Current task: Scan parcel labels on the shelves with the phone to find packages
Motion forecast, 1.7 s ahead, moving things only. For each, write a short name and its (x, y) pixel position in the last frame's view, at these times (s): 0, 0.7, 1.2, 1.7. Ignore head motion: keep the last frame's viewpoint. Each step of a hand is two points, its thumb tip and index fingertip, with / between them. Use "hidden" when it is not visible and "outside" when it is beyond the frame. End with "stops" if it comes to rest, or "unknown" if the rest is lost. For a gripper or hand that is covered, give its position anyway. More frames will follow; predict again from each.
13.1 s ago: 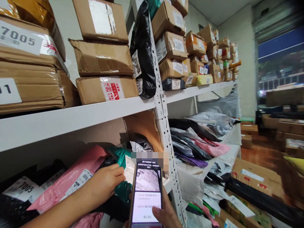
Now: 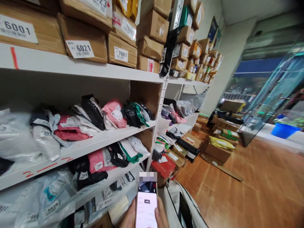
smartphone: (147, 205) (142, 208) (138, 214) (137, 212)
left hand: (135, 199)/(150, 198) (128, 206)/(137, 191) (125, 212)/(132, 192) (122, 210)/(131, 194)
right hand: (157, 205)/(151, 194) (143, 198)/(142, 187) (145, 210)/(140, 192) (143, 219)/(138, 193)

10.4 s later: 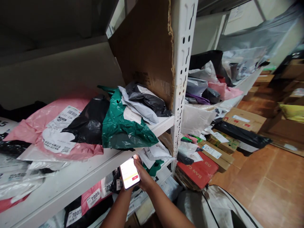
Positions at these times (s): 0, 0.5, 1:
smartphone: (129, 171) (143, 172) (167, 175)
right hand: (133, 160)/(129, 160) (145, 188)/(146, 160) (170, 183)/(171, 167)

